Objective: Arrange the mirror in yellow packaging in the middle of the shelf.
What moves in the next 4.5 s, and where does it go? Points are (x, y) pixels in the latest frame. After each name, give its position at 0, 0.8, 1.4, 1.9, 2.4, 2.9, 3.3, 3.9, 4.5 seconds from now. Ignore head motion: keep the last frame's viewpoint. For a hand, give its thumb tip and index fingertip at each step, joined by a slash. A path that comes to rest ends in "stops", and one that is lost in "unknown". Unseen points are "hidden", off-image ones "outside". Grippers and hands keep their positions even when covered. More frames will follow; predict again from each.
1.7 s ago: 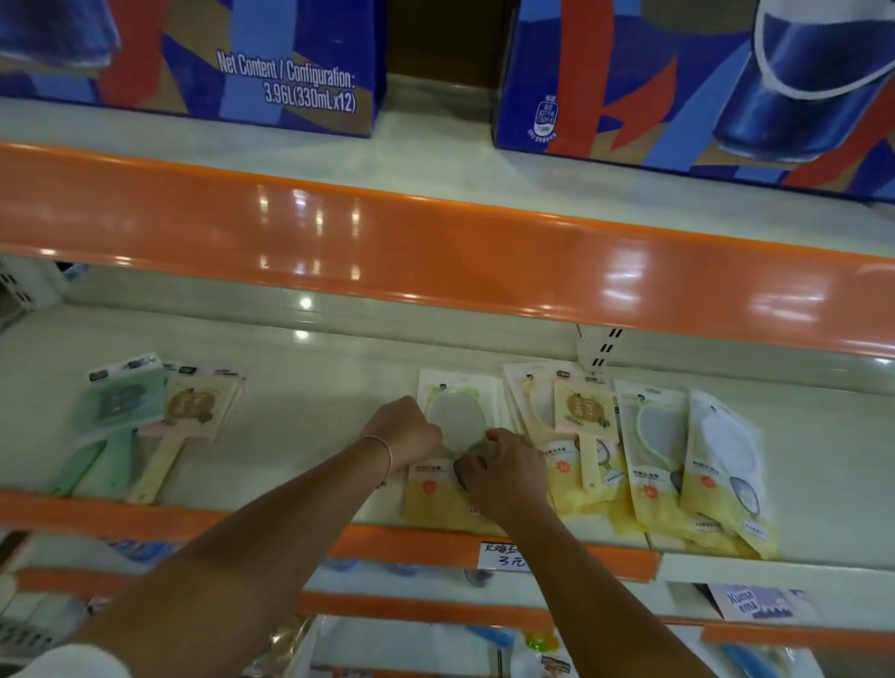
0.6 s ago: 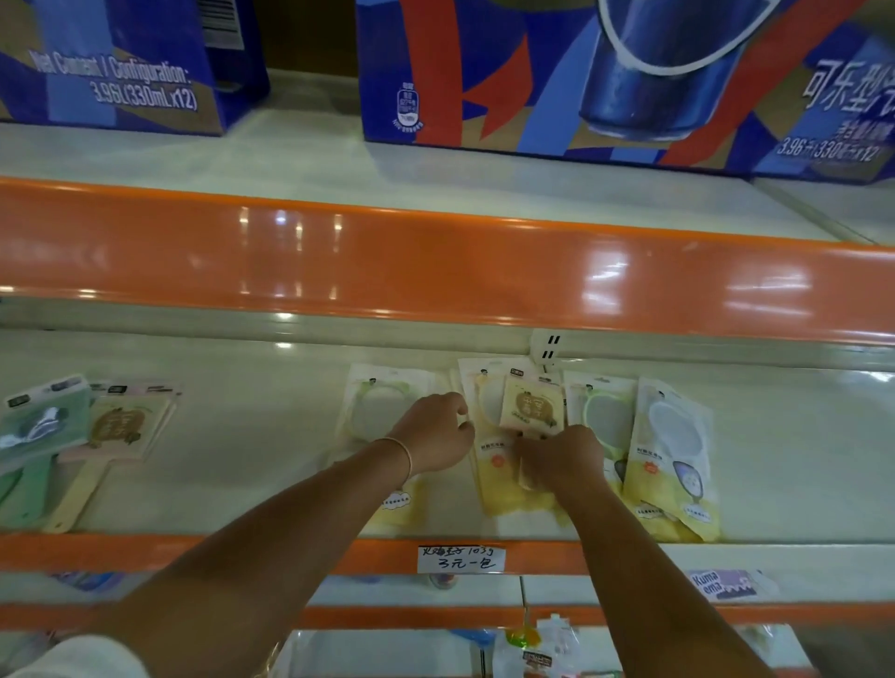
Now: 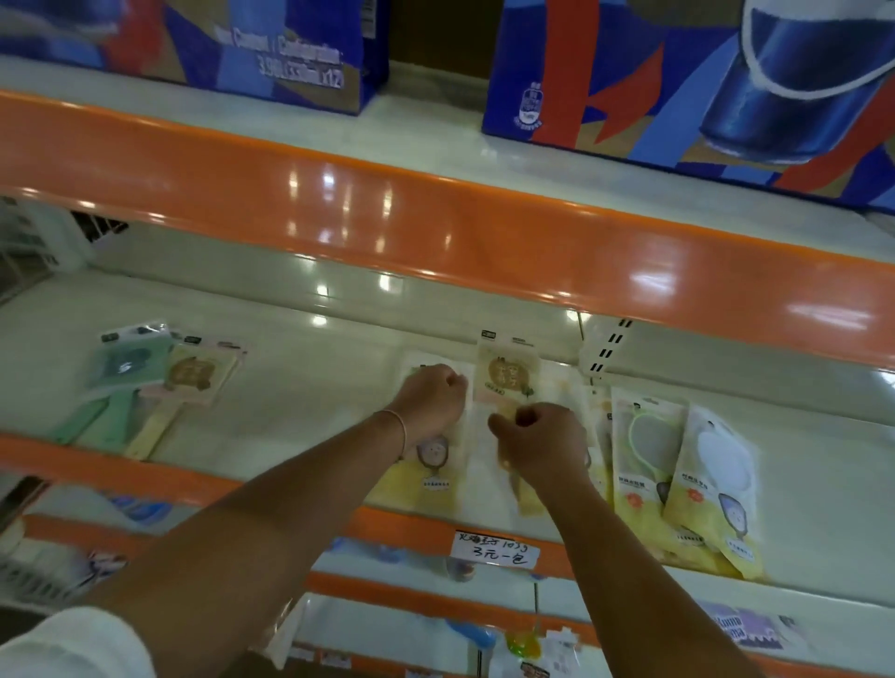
cream hand mirror in pink cartoon packaging: (508, 391) (210, 382) (170, 379) stops
yellow round mirror in yellow packaging: (557, 426) (557, 426) (557, 426) (557, 426) (555, 445) (555, 441) (548, 432) (438, 415) (406, 427)
left hand: (459, 373)/(457, 398) (145, 382)/(148, 382) (112, 377)/(111, 372) (294, 363)/(302, 350) (477, 408)/(482, 395) (521, 437)/(519, 420) (506, 425)/(510, 411) (392, 366)/(398, 373) (398, 389)/(404, 391)
right hand: (498, 420)/(513, 441) (187, 414)/(210, 437) (161, 403)/(167, 432) (386, 402)/(387, 420) (535, 449)/(564, 455) (538, 461)/(599, 428) (572, 443)/(568, 450) (459, 419)/(455, 420) (518, 438)/(537, 430)

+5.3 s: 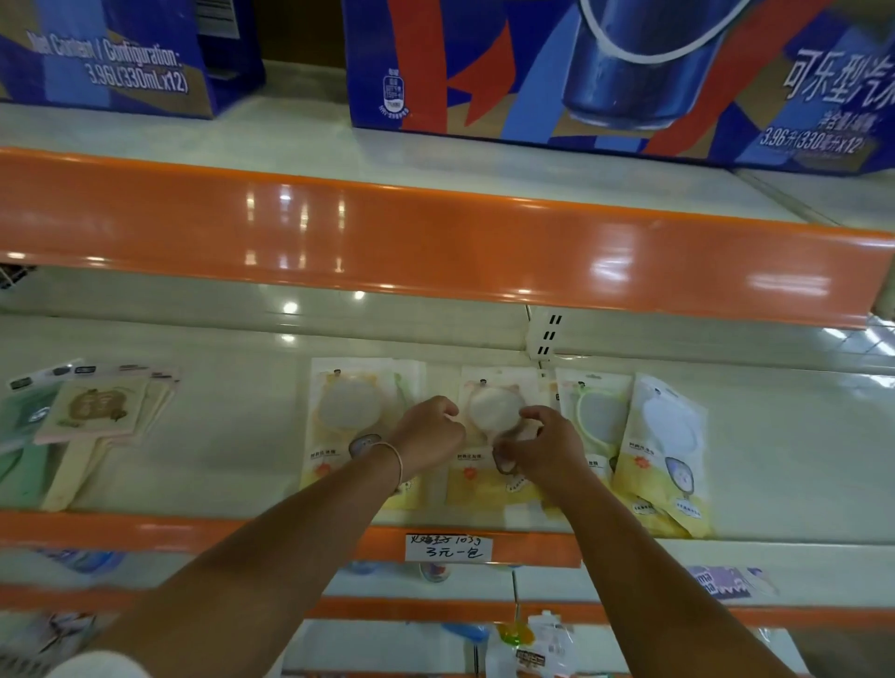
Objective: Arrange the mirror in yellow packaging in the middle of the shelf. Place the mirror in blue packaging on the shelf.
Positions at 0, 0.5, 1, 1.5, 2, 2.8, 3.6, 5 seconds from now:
pink round mirror in yellow packaging: (494, 440) (452, 442) (446, 444) (461, 428) stops
pale blue round mirror in yellow packaging: (666, 454) (666, 454) (666, 454) (666, 454) (666, 449) (666, 453) (544, 432) (429, 447)
left hand: (458, 429)/(459, 410) (420, 409)/(433, 401) (424, 415)/(434, 405) (503, 412)/(509, 403) (588, 436)/(594, 428) (618, 440)/(622, 449) (528, 400)/(524, 411) (378, 405)/(372, 415)
right hand: (496, 446)/(519, 410) (453, 440)/(467, 410) (470, 437)/(470, 414) (584, 423)/(583, 410) (619, 458)/(688, 447) (668, 463)/(694, 444) (597, 433)/(620, 413) (512, 439)/(519, 424)

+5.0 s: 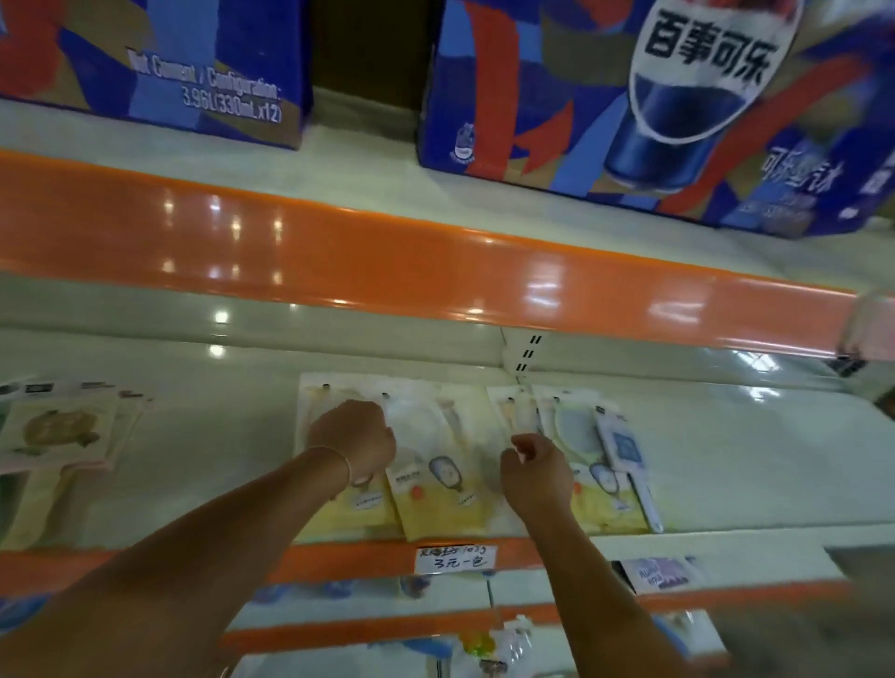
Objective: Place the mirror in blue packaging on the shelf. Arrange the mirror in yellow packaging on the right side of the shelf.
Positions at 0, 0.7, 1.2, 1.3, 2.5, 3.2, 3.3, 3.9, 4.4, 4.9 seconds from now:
hand mirror in blue packaging: (626, 459) (625, 455) (623, 456) (622, 456) (359, 420) (165, 446) (158, 447) (140, 444) stops
left hand: (382, 421)/(374, 431) (553, 435)/(542, 437) (606, 447)/(598, 423) (606, 449)/(597, 426) (309, 415)/(318, 429) (66, 457)/(67, 472) (58, 458)/(54, 472) (181, 420)/(171, 438) (386, 416)/(382, 399) (529, 444)/(519, 434)
right hand: (511, 451)/(513, 437) (621, 470)/(635, 459) (636, 479)/(642, 500) (635, 477)/(638, 498) (355, 452)/(377, 480) (136, 470)/(149, 508) (128, 469)/(137, 508) (219, 458)/(217, 477) (474, 440)/(478, 430) (601, 464)/(631, 448)

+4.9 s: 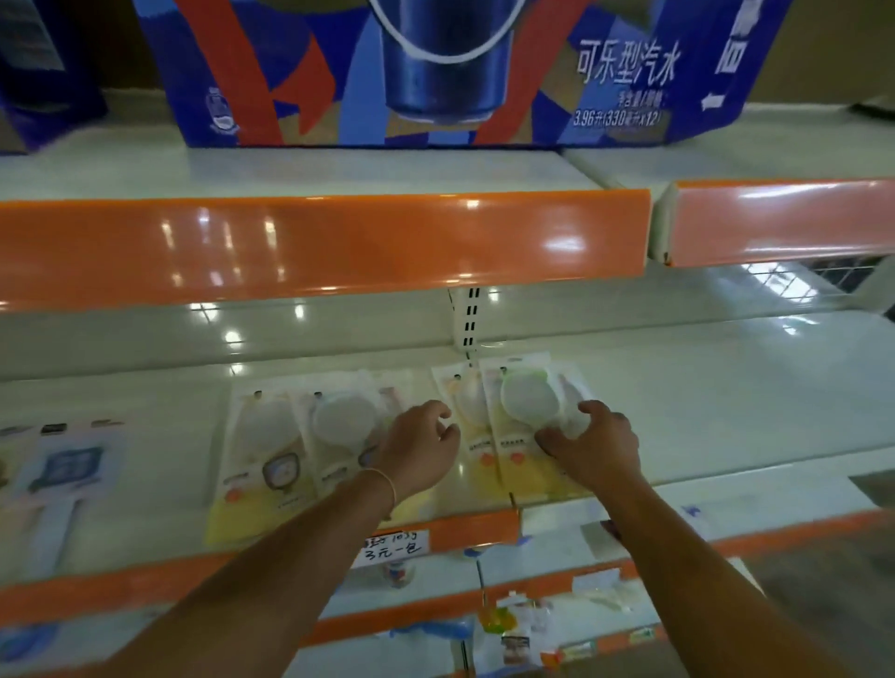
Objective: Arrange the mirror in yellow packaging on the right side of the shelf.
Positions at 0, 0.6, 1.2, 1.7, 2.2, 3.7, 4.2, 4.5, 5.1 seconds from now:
green round mirror in yellow packaging: (534, 425) (523, 422) (467, 415) (349, 425) (311, 441) (301, 440) stops
hand mirror in blue packaging: hidden hidden (525, 420) (525, 420) (525, 420) (530, 413) (398, 400) (269, 431) (39, 469)
left hand: (456, 421)/(451, 412) (510, 430)/(509, 440) (446, 412)/(440, 411) (322, 426)/(327, 435) (277, 465)/(272, 486) (488, 431)/(492, 430) (359, 394)/(360, 403) (215, 429)/(228, 439) outside
right hand: (540, 430)/(579, 408) (567, 434)/(560, 424) (521, 419)/(523, 419) (468, 423)/(473, 408) (386, 429)/(396, 417) (515, 438)/(529, 452) (396, 431)/(405, 452) (254, 464)/(266, 485) outside

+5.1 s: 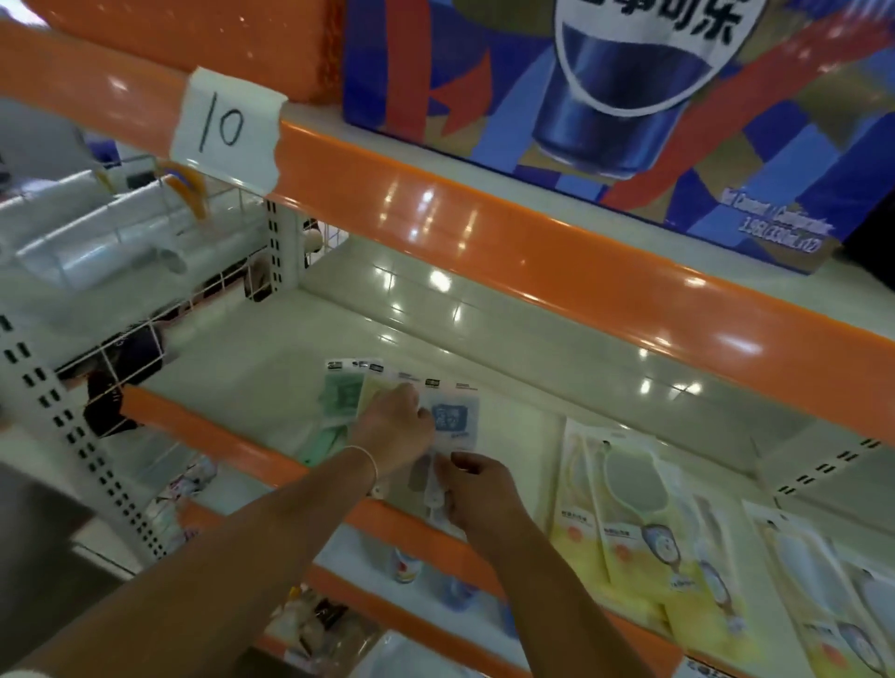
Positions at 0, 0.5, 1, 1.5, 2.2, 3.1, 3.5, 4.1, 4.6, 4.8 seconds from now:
yellow round mirror in yellow packaging: (828, 608) (828, 608) (828, 608) (830, 612) (865, 617) (766, 578) stops
pink round mirror in yellow packaging: (878, 608) (878, 608) (878, 608) (878, 608) (878, 608) (878, 608) (886, 647) (883, 651) (839, 613) (793, 582)
left hand: (423, 405)/(423, 413) (459, 414)/(463, 423) (601, 468)/(599, 464) (808, 572)/(792, 553) (825, 595)/(789, 566) (698, 535)/(691, 511) (787, 555)/(775, 520) outside/(882, 624) (861, 597)/(833, 575) (806, 562)/(782, 538)
right hand: (437, 456)/(439, 473) (486, 462)/(478, 468) (680, 517)/(675, 512) (877, 639)/(893, 638) (864, 636)/(862, 632) (820, 603)/(814, 594) outside outside outside/(890, 620) (846, 620)/(845, 581)

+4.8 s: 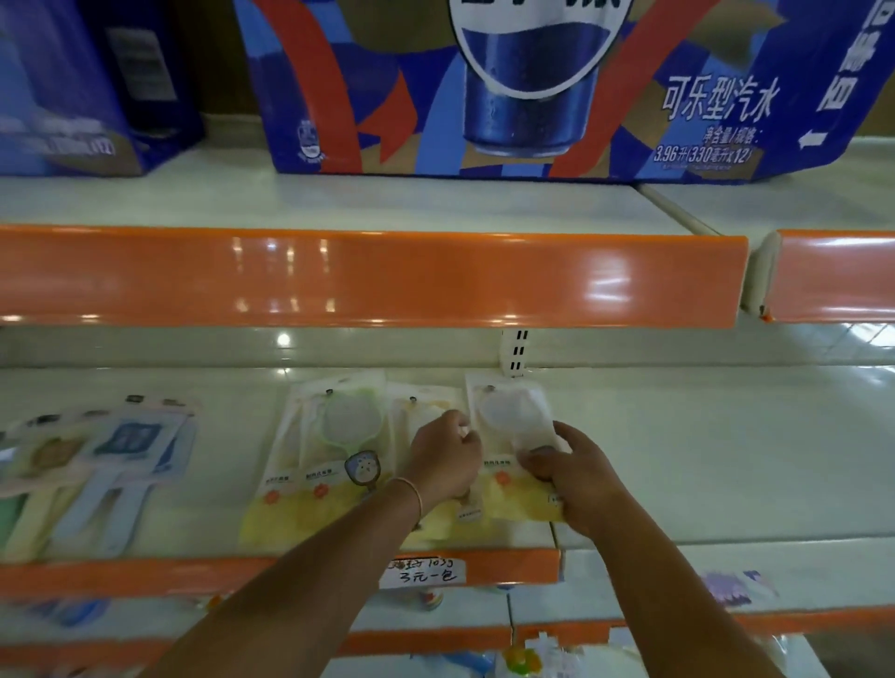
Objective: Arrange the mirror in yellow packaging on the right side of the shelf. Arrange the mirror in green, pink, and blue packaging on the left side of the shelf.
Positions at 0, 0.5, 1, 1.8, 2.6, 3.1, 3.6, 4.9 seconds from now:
cream hand mirror in pink cartoon packaging: (48, 467) (48, 467) (48, 467) (48, 467) (64, 437) (65, 462) (71, 459) (87, 451)
hand mirror in blue packaging: (157, 461) (157, 461) (157, 461) (157, 461) (168, 465) (149, 447) (158, 446) (185, 447)
hand mirror in blue packaging: (123, 452) (123, 452) (123, 452) (123, 452) (129, 452) (118, 449) (125, 446) (150, 447)
yellow round mirror in yellow packaging: (424, 450) (423, 453) (423, 457) (392, 458) (383, 462) hidden hidden hidden
pink round mirror in yellow packaging: (516, 445) (412, 449) (396, 453) (402, 455) (403, 447) stops
hand mirror in green packaging: outside outside outside outside outside (5, 439) (17, 446) outside
hand mirror in green packaging: outside outside outside outside outside outside (10, 447) outside
left hand: (473, 428)/(469, 414) (347, 431)/(345, 412) (324, 452)/(303, 420) (287, 456)/(297, 424) (34, 478)/(53, 458) outside/(22, 444) outside outside
right hand: (517, 461)/(534, 426) (409, 455)/(433, 411) (353, 451)/(390, 414) (305, 463)/(336, 428) (126, 474)/(157, 432) (1, 499)/(101, 445) (41, 494)/(98, 453) (84, 485)/(131, 455)

